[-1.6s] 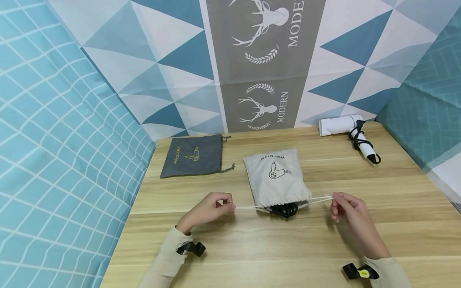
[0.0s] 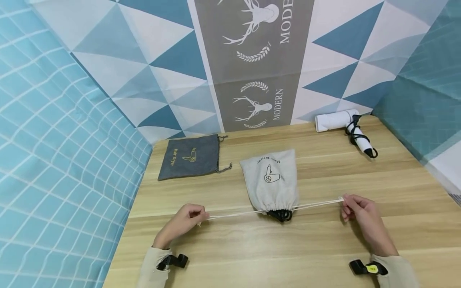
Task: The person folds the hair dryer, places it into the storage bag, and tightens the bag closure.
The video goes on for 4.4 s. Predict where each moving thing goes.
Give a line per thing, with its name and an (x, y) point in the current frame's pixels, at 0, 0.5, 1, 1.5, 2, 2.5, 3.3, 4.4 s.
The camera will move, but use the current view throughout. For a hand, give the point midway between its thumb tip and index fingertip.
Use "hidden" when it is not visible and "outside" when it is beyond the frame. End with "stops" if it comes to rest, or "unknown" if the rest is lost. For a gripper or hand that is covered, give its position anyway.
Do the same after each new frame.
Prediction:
beige drawstring bag: (272, 181) (276, 182) (288, 184) stops
white folding hair dryer with black cord: (348, 126) (348, 126) (348, 126) (348, 126) (348, 126) (348, 126) (348, 126) (344, 138)
left hand: (199, 222) (210, 218) (205, 200) (226, 188) (262, 168) (283, 159) (306, 142) (329, 132)
right hand: (341, 204) (332, 202) (331, 201) (332, 202) (335, 198) (357, 171) (368, 142) (363, 158)

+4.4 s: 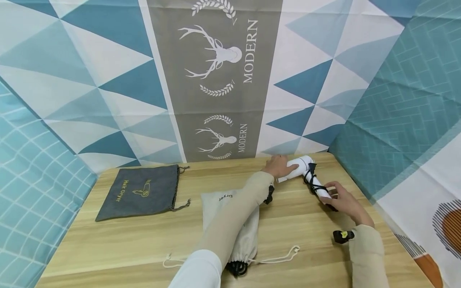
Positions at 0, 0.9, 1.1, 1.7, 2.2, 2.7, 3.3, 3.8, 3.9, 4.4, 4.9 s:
white folding hair dryer with black cord: (305, 170) (299, 173) (299, 173) (295, 171) (290, 174) (286, 172) (274, 172) (251, 184) (247, 190) (230, 210) (211, 221)
left hand: (290, 165) (290, 165) (293, 168) (287, 168) (284, 168) (285, 159) (273, 158) (250, 161) (247, 161) (232, 182) (208, 192)
right hand: (321, 193) (306, 190) (306, 190) (304, 189) (301, 185) (298, 182) (290, 182) (270, 195) (265, 197) (244, 213) (226, 221)

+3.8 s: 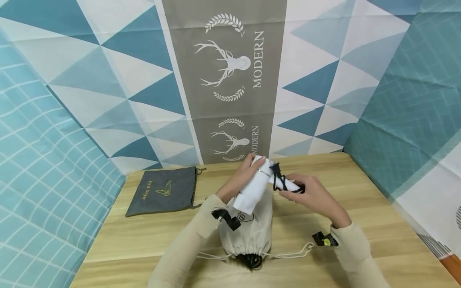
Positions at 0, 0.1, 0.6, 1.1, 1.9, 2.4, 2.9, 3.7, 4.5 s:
white folding hair dryer with black cord: (262, 181) (257, 186) (241, 203) (223, 210) (218, 220) (216, 221) (215, 221) (212, 226) (211, 228)
left hand: (261, 159) (257, 159) (243, 177) (221, 185) (221, 196) (213, 199) (206, 200) (204, 203) (201, 208)
right hand: (279, 189) (274, 192) (255, 205) (238, 211) (241, 232) (236, 231) (229, 221) (229, 227) (228, 231)

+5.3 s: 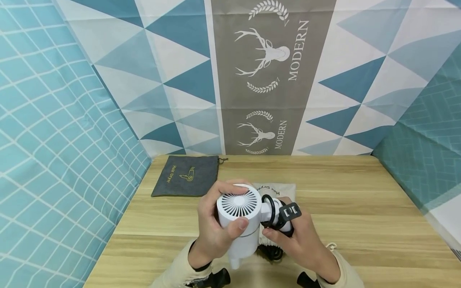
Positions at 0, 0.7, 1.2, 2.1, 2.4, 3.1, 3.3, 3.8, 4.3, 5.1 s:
white folding hair dryer with black cord: (248, 218) (250, 222) (250, 223) (256, 219) (253, 215) (236, 200) (233, 195) (227, 191) (236, 190) (247, 201)
left hand: (242, 204) (242, 210) (243, 210) (246, 205) (242, 193) (218, 170) (208, 164) (202, 157) (218, 160) (210, 174)
right hand: (261, 220) (262, 223) (265, 223) (270, 218) (263, 212) (255, 201) (252, 204) (247, 217) (252, 212) (262, 220)

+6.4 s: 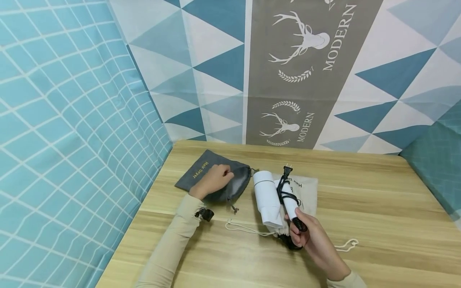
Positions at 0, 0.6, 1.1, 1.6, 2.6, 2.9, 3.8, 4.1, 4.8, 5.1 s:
white folding hair dryer with black cord: (274, 198) (274, 202) (263, 214) (260, 223) (262, 224) (262, 228) (263, 224) (259, 224) (253, 218) (253, 215)
dark gray drawstring bag: (212, 173) (221, 180) (220, 183) (224, 186) (234, 187) (236, 191) (236, 192) (235, 190) stops
left hand: (224, 178) (231, 176) (237, 179) (241, 180) (245, 204) (242, 216) (251, 214) (253, 209) (245, 210) (243, 205)
right hand: (288, 216) (289, 218) (281, 227) (277, 236) (277, 227) (277, 229) (282, 233) (274, 231) (262, 216) (263, 215)

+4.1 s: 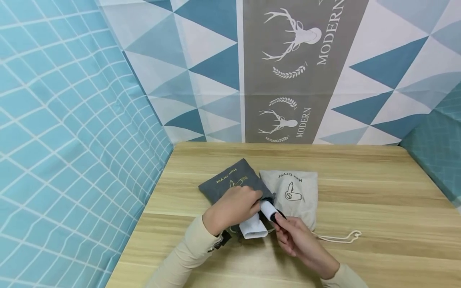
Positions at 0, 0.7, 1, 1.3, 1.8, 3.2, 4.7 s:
white folding hair dryer with black cord: (259, 220) (253, 214) (253, 212) (258, 210) hidden hidden hidden
dark gray drawstring bag: (233, 187) (233, 186) (233, 185) (235, 185) (238, 193) (232, 201) (239, 203)
left hand: (253, 205) (245, 206) (243, 202) (250, 208) (250, 223) (255, 211) (232, 251)
right hand: (274, 226) (262, 212) (263, 211) (264, 210) (266, 217) (240, 210) (268, 230)

